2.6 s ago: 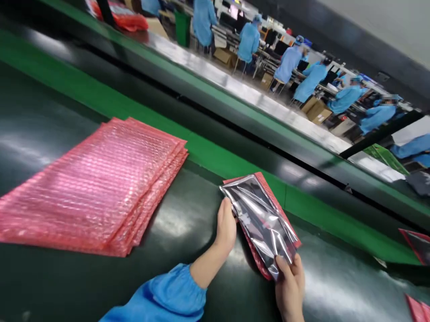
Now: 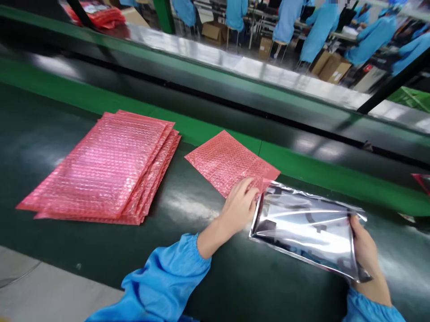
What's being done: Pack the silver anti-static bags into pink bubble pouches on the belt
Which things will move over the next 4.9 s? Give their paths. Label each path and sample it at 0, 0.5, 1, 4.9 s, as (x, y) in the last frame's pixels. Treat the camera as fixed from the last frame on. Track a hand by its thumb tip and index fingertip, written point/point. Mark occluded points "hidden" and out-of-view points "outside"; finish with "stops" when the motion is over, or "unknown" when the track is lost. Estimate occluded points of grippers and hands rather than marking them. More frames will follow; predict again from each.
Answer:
silver anti-static bag: hidden (303, 228) (294, 214) outside
pink bubble pouch: (230, 165) (236, 164) (249, 156) (253, 284)
left hand: (249, 199)/(258, 195) (250, 198)/(259, 197) (240, 190)/(239, 187) unknown

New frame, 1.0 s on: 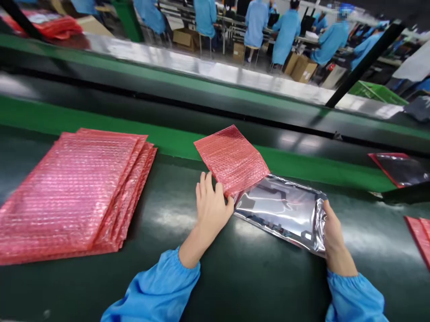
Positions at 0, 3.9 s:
silver anti-static bag: (282, 210) outside
pink bubble pouch: (231, 160) (246, 289)
right hand: (318, 199)/(307, 206) outside

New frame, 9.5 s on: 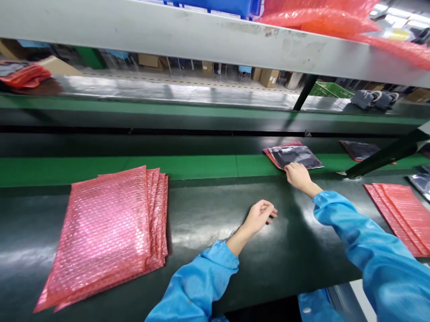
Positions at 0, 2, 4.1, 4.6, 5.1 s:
silver anti-static bag: (295, 157) (299, 228) hidden (289, 215) (283, 218)
pink bubble pouch: (281, 158) (217, 175) (243, 178) (243, 179) (248, 178)
left hand: (275, 205)/(271, 209) (227, 195)/(228, 196) (242, 209)/(238, 216) (243, 213)/(244, 217) (256, 218)/(253, 226)
right hand: (287, 170)/(286, 171) (330, 220)/(320, 221) unknown

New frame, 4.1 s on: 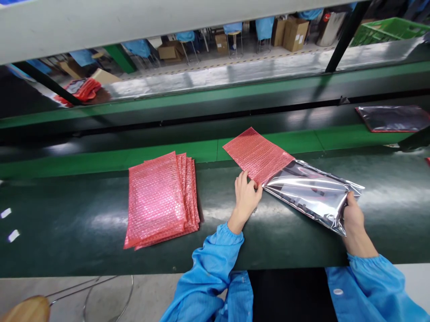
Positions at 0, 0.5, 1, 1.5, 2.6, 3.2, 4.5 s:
silver anti-static bag: hidden (311, 192) (303, 195) (292, 199) (295, 255) (294, 266) (300, 307)
pink bubble pouch: (258, 156) (258, 156) (261, 154) (246, 156) (279, 180) (283, 188) (286, 239)
left hand: (260, 186)/(257, 192) (262, 190)/(263, 193) (274, 194)/(271, 201) (263, 185)/(257, 179) (274, 218)/(271, 209) (258, 216)/(264, 218) (257, 297)/(249, 310)

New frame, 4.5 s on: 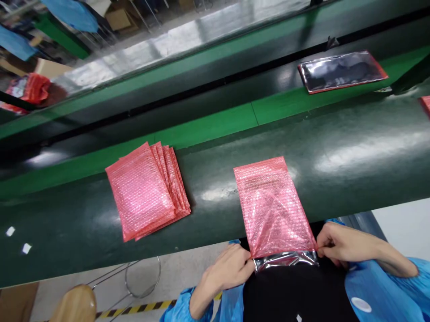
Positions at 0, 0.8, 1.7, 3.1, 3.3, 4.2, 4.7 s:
silver anti-static bag: (286, 260) (276, 171) hidden hidden hidden hidden hidden
pink bubble pouch: (272, 207) (272, 190) (262, 167) (139, 199) (135, 200) stops
left hand: (249, 259)/(242, 271) (209, 193)/(210, 228) (218, 146)/(259, 168) (162, 214)/(177, 207) (174, 207)/(177, 201) (252, 147)/(253, 150) (256, 150)/(257, 153)
right hand: (323, 256)/(330, 262) (351, 148)/(357, 164) (308, 137)/(308, 156) (260, 173)/(261, 175) (260, 172)/(260, 174) (301, 111)/(304, 109) unknown

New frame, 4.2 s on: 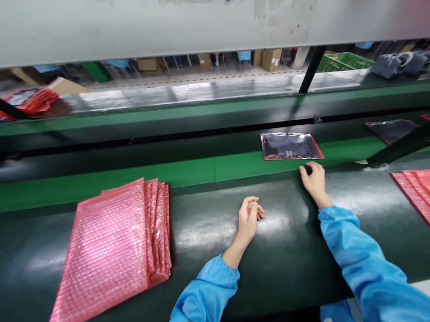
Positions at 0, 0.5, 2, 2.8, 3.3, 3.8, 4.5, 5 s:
silver anti-static bag: (289, 146) hidden (328, 209) (322, 212) (327, 223) (333, 236) (314, 237) (313, 245)
pink bubble pouch: (296, 157) hidden (231, 192) (234, 199) (227, 201) (224, 201) (234, 190) (234, 189)
left hand: (258, 199)/(258, 200) (262, 203)/(262, 204) (234, 199)/(231, 191) (246, 208)/(244, 207) (241, 206)/(238, 202) (233, 211)/(242, 203) (250, 212)/(248, 196) (247, 207)/(249, 207)

